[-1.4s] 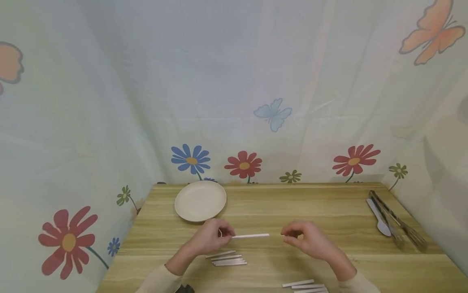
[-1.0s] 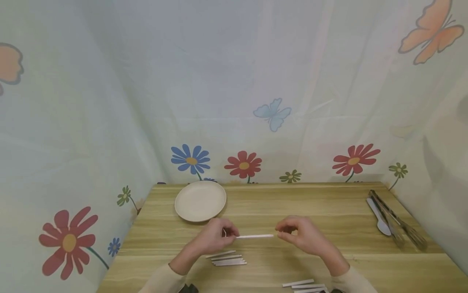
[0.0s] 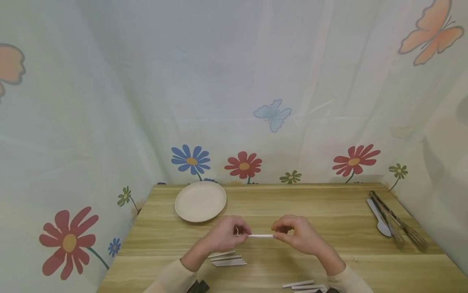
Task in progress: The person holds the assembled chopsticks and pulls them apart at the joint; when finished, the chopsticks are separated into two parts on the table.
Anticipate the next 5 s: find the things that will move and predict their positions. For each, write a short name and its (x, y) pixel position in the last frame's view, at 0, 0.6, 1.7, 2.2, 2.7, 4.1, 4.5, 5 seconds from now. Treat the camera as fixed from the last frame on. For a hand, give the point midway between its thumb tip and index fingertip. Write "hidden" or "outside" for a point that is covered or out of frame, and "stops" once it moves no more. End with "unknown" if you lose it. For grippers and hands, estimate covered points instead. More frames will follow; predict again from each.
white chopstick half: (252, 236) (255, 236) (242, 232) (235, 231) (236, 233) (234, 240) stops
white chopstick half: (269, 236) (270, 236) (303, 225) (295, 234) (294, 237) (293, 254) (292, 257) (292, 259)
right hand: (267, 230) (265, 234) (301, 223) (291, 232) (289, 235) (289, 251) (287, 253) (288, 255)

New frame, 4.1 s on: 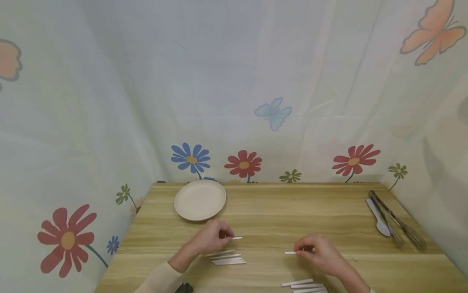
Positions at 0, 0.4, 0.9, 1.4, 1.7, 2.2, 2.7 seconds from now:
white chopstick half: (293, 253) (292, 256) (292, 258) (292, 261) (292, 262) (292, 265) (293, 268)
right hand: (289, 250) (287, 252) (287, 254) (287, 258) (288, 259) stops

